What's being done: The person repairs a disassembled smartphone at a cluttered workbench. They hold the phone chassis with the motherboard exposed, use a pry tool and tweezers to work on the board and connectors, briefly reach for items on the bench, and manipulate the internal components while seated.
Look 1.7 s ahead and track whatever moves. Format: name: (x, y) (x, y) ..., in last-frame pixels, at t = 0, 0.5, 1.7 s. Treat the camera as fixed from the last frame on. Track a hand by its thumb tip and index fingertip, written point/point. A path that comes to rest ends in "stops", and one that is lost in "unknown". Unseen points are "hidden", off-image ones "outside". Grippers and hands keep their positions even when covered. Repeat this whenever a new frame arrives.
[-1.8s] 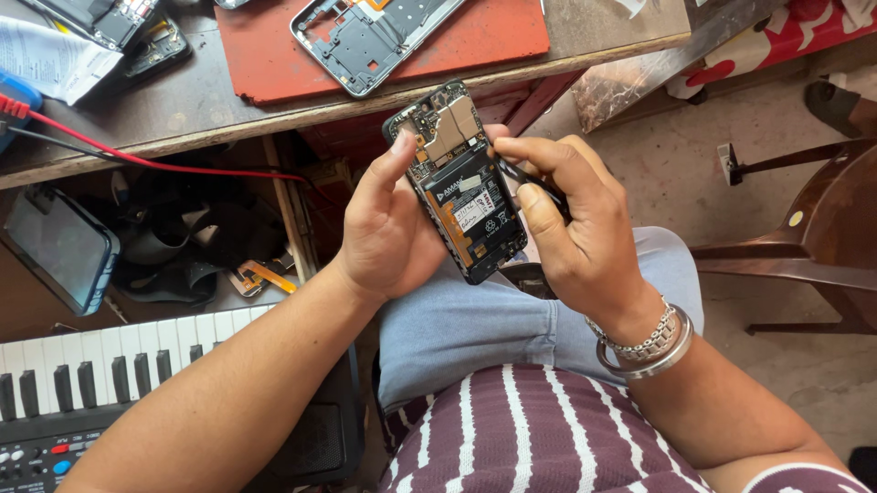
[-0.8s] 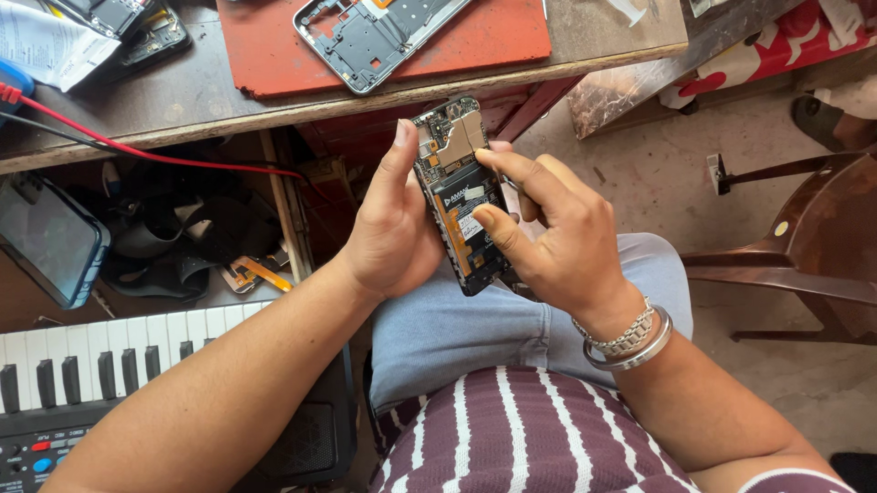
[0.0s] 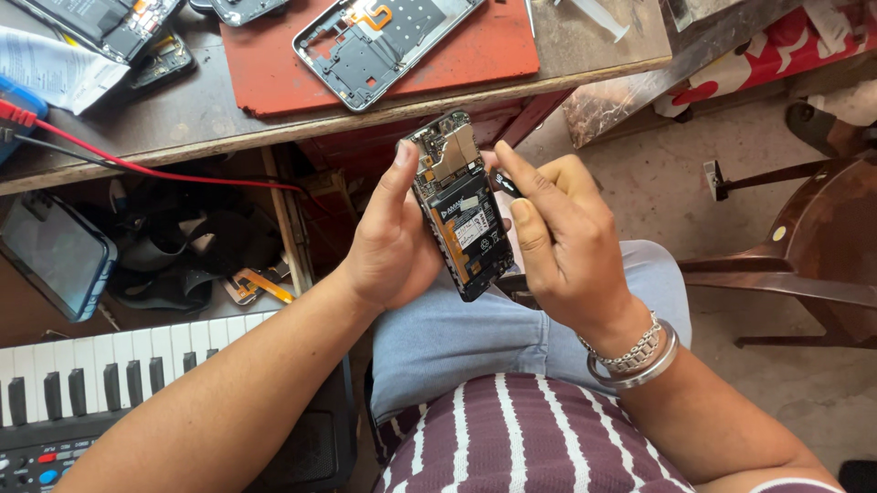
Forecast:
right hand: (517, 204)/(502, 148) (483, 210)/(479, 163) (470, 214)/(464, 171)

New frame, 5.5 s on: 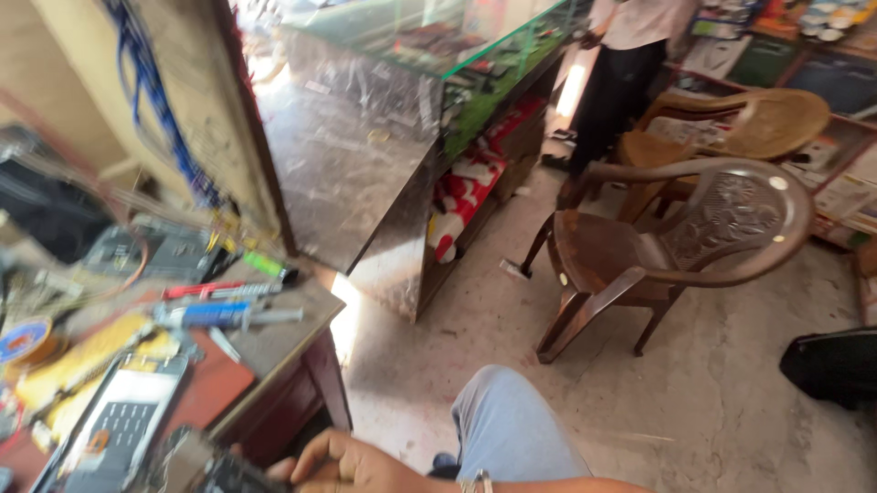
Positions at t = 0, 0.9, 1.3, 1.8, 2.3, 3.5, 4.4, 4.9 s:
opened smartphone chassis with exposed battery and motherboard: (206, 470) outside outside outside outside outside outside outside
left hand: (264, 474)/(276, 439) outside/(288, 476) outside/(281, 479) outside/(279, 480) outside/(282, 478) outside/(258, 478) outside/(274, 481) outside/(289, 483)
right hand: (311, 486)/(301, 469) outside outside outside outside outside outside outside

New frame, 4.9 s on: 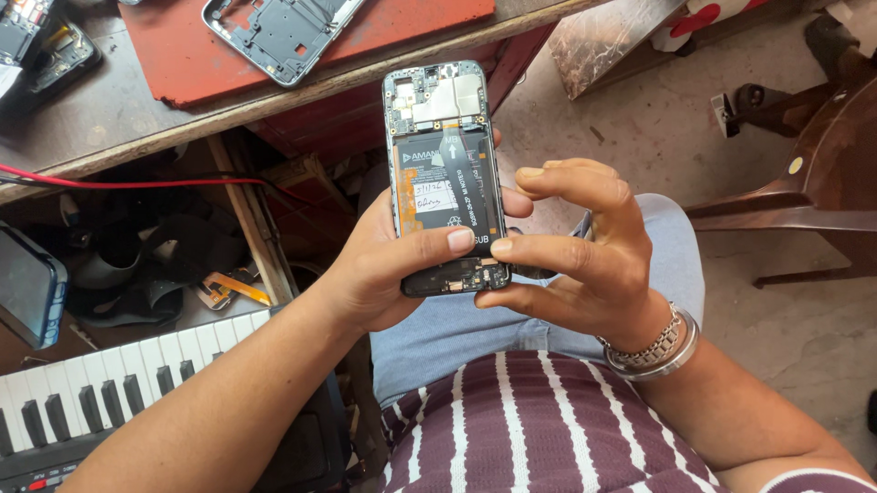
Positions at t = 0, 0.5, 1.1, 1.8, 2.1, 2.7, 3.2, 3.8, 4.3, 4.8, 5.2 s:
opened smartphone chassis with exposed battery and motherboard: (444, 178) (443, 177) (435, 158) (435, 144) (433, 143) (432, 144) (432, 144) (425, 146) (422, 151) (419, 158) (418, 159)
metal tweezers: outside outside outside outside outside outside outside outside (634, 187) (615, 209) (602, 207)
left hand: (461, 235)/(487, 142) (462, 228)/(487, 142) (462, 214)/(478, 151) (465, 194)/(477, 131) (465, 193)/(475, 130) (462, 192)/(473, 132) (460, 192)/(469, 105) (460, 197)/(464, 110) (453, 206)/(459, 114) (456, 215)/(474, 159) (454, 215)/(469, 153)
right hand: (478, 302)/(504, 244) (478, 299)/(515, 247) (581, 114)/(596, 98) outside outside outside outside (649, 55)/(628, 50) (547, 215)/(571, 175) (536, 227)/(543, 212) (531, 224)/(559, 211)

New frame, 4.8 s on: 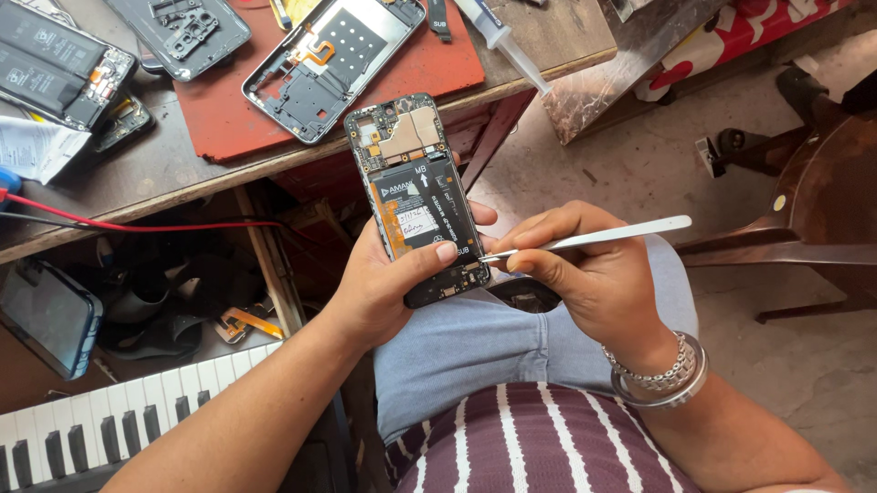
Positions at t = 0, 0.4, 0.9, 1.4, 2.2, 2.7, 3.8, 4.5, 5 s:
opened smartphone chassis with exposed battery and motherboard: (417, 200) (416, 201) (415, 200) (418, 199) (419, 200) (421, 201) (435, 231) (435, 241) (435, 241)
metal tweezers: (586, 240) (575, 239) (573, 239) (576, 220) (564, 222) (538, 190) (564, 276) (564, 291) (563, 289)
left hand: (449, 248)/(465, 200) (448, 248)/(460, 195) (449, 249)/(462, 204) (447, 245)/(462, 203) (450, 246)/(467, 208) (450, 248)/(467, 211) (453, 295)/(491, 255) (456, 300)/(489, 261) (455, 300)/(488, 262)
right hand: (521, 258)/(528, 245) (517, 256)/(541, 244) (510, 261)/(527, 250) (517, 250)/(536, 235) (503, 255)/(513, 244) (489, 246)/(497, 222) (552, 305)/(578, 256) (562, 322)/(576, 277) (558, 322)/(576, 275)

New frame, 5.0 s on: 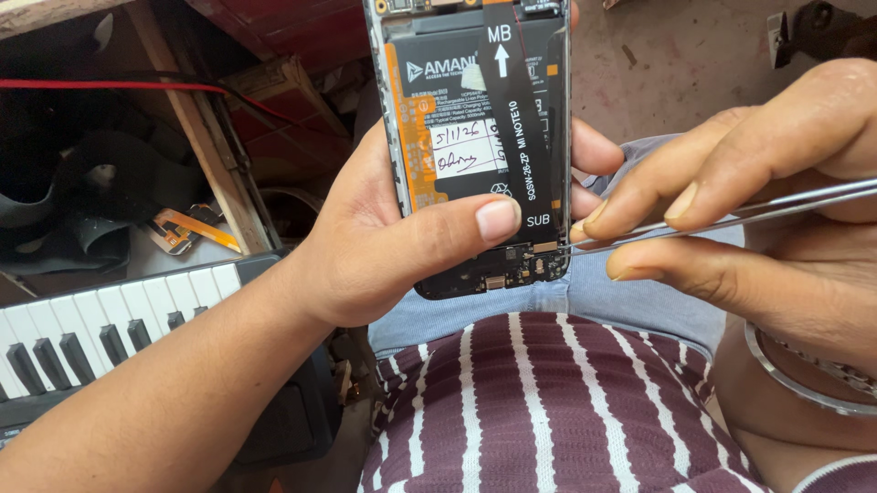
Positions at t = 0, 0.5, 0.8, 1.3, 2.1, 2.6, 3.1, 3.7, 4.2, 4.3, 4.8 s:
opened smartphone chassis with exposed battery and motherboard: (477, 105) (476, 108) (475, 106) (470, 100) (468, 93) (464, 93) (463, 92) (457, 90) (438, 66) (436, 62) (449, 63)
metal tweezers: (747, 215) (751, 213) (766, 200) (772, 182) (770, 180) (771, 181) (776, 177) (777, 168) (751, 122) (736, 125) (674, 158)
left hand: (505, 209)/(554, 148) (506, 211)/(556, 154) (506, 209)/(556, 152) (503, 201)/(548, 137) (489, 195)/(542, 131) (490, 199)/(544, 133) (490, 197)/(541, 128) (488, 192)/(538, 115) (486, 161)/(524, 101) (483, 156)/(525, 100) (483, 166)/(531, 101)
right hand: (638, 244)/(698, 181) (650, 247)/(706, 176) (671, 235)/(728, 157) (703, 205)/(741, 140) (691, 217)/(717, 137) (681, 222)/(708, 147) (685, 217)/(708, 145) (668, 213)/(693, 150) (721, 128)/(629, 171) (705, 130)/(621, 168) (571, 249)/(594, 196)

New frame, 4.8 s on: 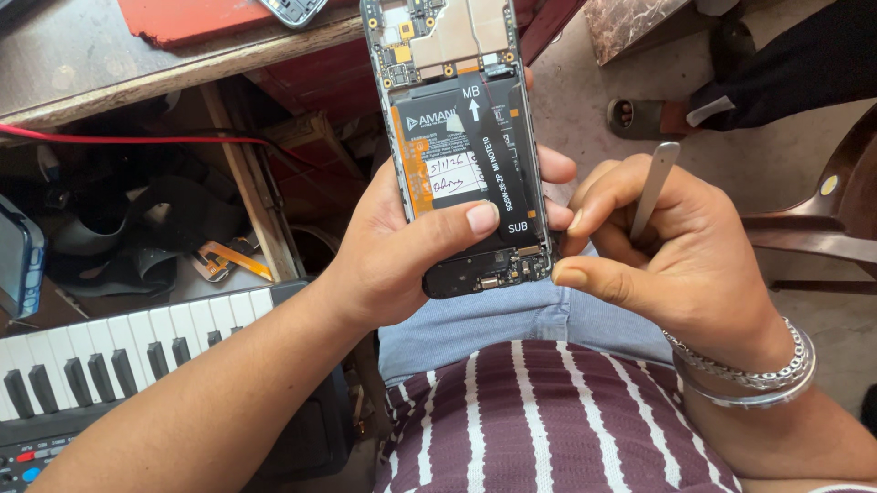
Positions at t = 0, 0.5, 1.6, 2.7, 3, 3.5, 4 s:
opened smartphone chassis with exposed battery and motherboard: (458, 127) (458, 133) (462, 138) (459, 138) (456, 138) (454, 133) (465, 159)
metal tweezers: (648, 201) (646, 202) (646, 206) (639, 206) (637, 206) (642, 198) (688, 173)
left hand: (486, 209)/(525, 156) (485, 210)/(527, 160) (481, 214)/(519, 123) (483, 215)/(520, 135) (481, 215)/(514, 123) (486, 217)/(522, 159) (471, 185)/(528, 127)
right hand: (565, 279)/(583, 233) (563, 283)/(586, 237) (565, 290)/(590, 245) (559, 289)/(586, 244) (557, 288)/(585, 245) (564, 261)/(580, 230) (727, 136)/(650, 203)

